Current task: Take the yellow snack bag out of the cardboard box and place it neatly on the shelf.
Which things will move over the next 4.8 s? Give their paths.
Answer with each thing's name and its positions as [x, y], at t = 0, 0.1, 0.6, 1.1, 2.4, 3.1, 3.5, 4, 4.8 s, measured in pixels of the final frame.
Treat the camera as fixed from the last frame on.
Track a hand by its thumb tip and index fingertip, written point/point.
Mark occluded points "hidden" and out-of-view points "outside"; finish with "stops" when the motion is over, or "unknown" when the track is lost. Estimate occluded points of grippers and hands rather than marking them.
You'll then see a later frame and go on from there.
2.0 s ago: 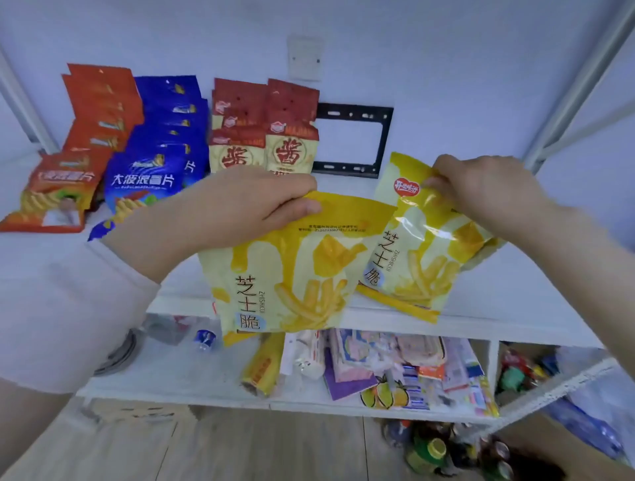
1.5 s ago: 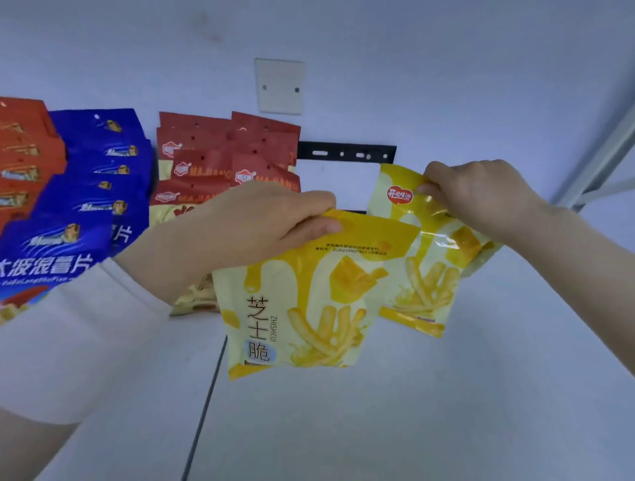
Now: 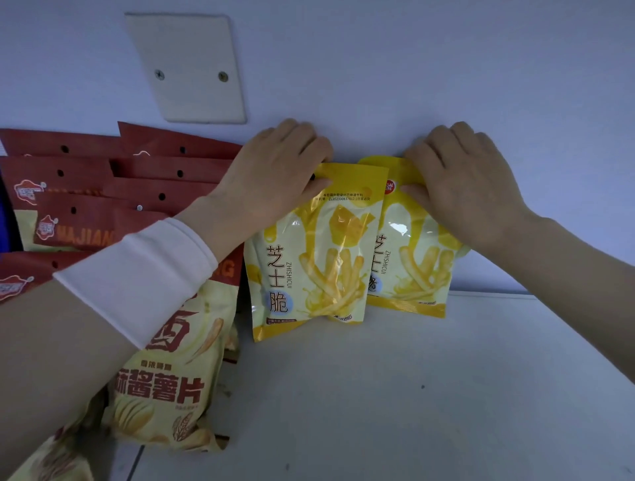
yellow snack bag: [313, 248] [316, 249] [314, 227] stops
yellow snack bag: [412, 243] [413, 242] [417, 264] stops
left hand: [326, 177]/[313, 159] [325, 182]/[317, 158] [313, 330]/[339, 261] outside unknown
right hand: [407, 176]/[422, 151] [413, 183]/[422, 145] [419, 381]/[465, 325] outside unknown

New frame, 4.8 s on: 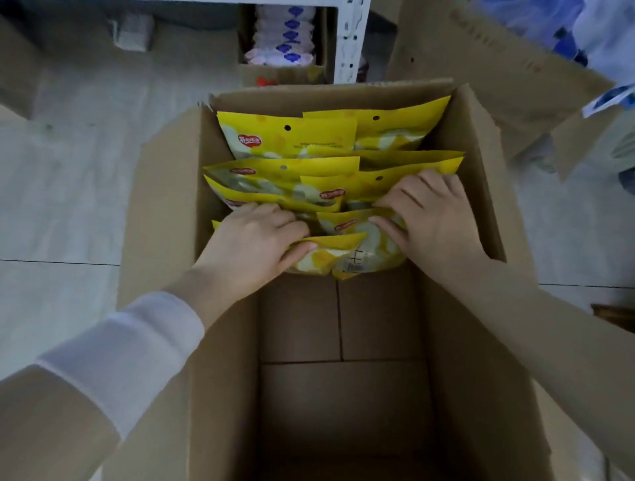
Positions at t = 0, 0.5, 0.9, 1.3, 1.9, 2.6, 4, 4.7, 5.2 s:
yellow snack bag: [303, 254] [309, 254] [302, 279] [301, 287] hidden hidden hidden hidden hidden
yellow snack bag: [372, 241] [386, 230] [404, 233] [407, 239] [554, 296] hidden hidden hidden hidden
left hand: [310, 239]/[294, 236] [324, 232]/[302, 231] [310, 258]/[288, 254] [306, 271]/[287, 263] unknown
right hand: [370, 210]/[385, 200] [374, 194]/[402, 194] [392, 171]/[426, 178] [403, 182]/[443, 196] unknown

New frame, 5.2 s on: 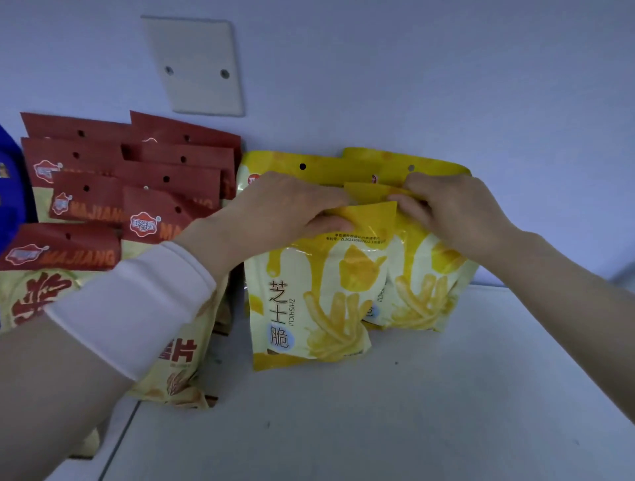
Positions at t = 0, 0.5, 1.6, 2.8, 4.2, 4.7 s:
yellow snack bag: [313, 286] [314, 264] [278, 275] hidden hidden hidden
yellow snack bag: [417, 263] [410, 258] [374, 286] hidden hidden hidden
left hand: [355, 222]/[339, 214] [339, 195]/[324, 174] [328, 398]/[348, 320] unknown
right hand: [393, 192]/[412, 202] [395, 171]/[404, 182] [407, 436]/[468, 361] unknown

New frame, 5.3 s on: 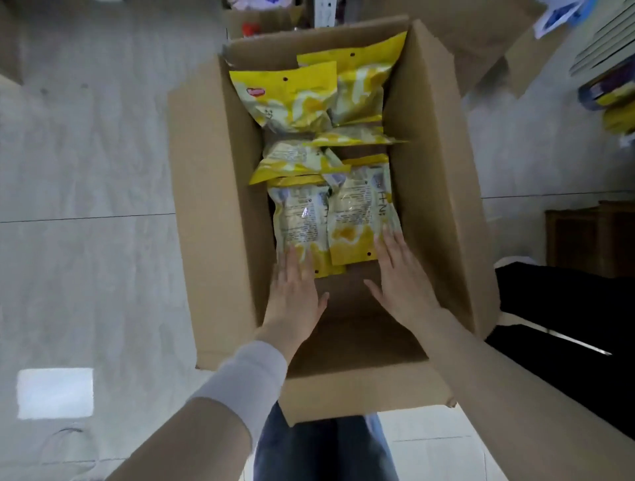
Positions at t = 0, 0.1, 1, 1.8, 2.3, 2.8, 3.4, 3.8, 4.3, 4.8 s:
yellow snack bag: [303, 223] [303, 223] [303, 223] [312, 210] [317, 218] [316, 239] [174, 347] hidden hidden hidden
yellow snack bag: [361, 210] [361, 210] [360, 209] [363, 186] [368, 189] [377, 189] [371, 168] hidden hidden hidden
left hand: [325, 286]/[305, 240] [324, 279]/[306, 230] [307, 255]/[313, 223] [302, 222]/[306, 219] [306, 199]/[302, 187] [324, 229]/[307, 231] [117, 371]/[125, 307] unknown
right hand: [364, 273]/[380, 227] [359, 268]/[375, 225] [366, 262]/[366, 221] [389, 213]/[378, 201] [367, 169]/[376, 159] [375, 176]/[397, 174] [356, 108]/[437, 98] unknown

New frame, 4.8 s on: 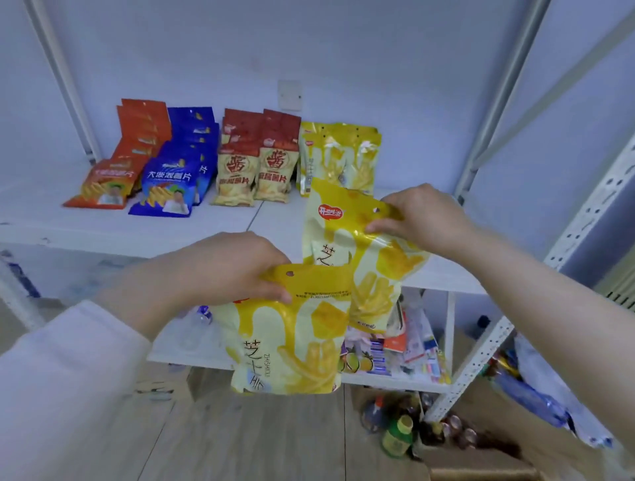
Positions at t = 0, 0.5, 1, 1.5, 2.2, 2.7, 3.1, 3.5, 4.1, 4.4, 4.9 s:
yellow snack bag: [290, 329] [304, 190] [314, 167] [320, 178] [317, 180] [318, 173] [312, 164] [312, 164] hidden hidden hidden
yellow snack bag: [365, 256] [368, 154] [365, 157] [365, 174] [361, 180] [361, 175] [356, 170] [356, 170] hidden hidden hidden
left hand: [298, 297]/[283, 294] [310, 158]/[298, 156] [318, 141]/[311, 142] [328, 151]/[323, 150] [323, 154]/[324, 146] [324, 142]/[325, 131] [326, 157]/[335, 139] [391, 208]/[411, 185] outside outside unknown
right hand: [359, 227]/[386, 223] [363, 131]/[381, 126] [356, 129]/[368, 129] [359, 147]/[364, 148] [359, 152]/[362, 141] [367, 152]/[372, 135] [368, 175]/[381, 155] [422, 222]/[451, 198] outside unknown

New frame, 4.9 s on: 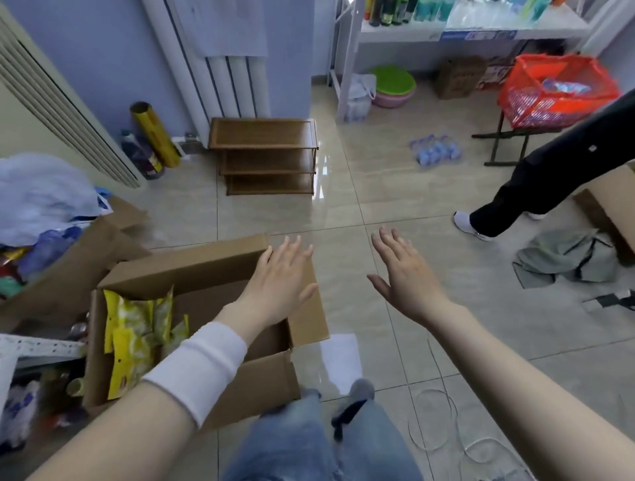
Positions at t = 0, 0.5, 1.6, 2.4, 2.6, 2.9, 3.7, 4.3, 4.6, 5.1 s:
yellow snack bag: [176, 339] [176, 339] [176, 339] [168, 348] [161, 345] [172, 338] [177, 330] [171, 338] [170, 411] outside
yellow snack bag: [162, 315] [162, 315] [162, 315] [154, 323] [144, 323] [148, 317] [150, 314] [129, 306] [104, 345] outside
left hand: [319, 277]/[311, 235] [313, 257]/[289, 240] [237, 326]/[211, 332] [177, 345]/[181, 348] [165, 344]/[170, 350] [156, 340]/[163, 349] [171, 333]/[178, 340] [150, 344]/[149, 358] [129, 419]/[132, 437] outside
right hand: [370, 274]/[375, 234] [359, 227]/[347, 199] [230, 288]/[204, 283] [153, 314]/[150, 314] [138, 314]/[140, 310] [136, 313]/[135, 305] [136, 315]/[135, 309] [113, 308]/[115, 295] [71, 358]/[76, 338] outside

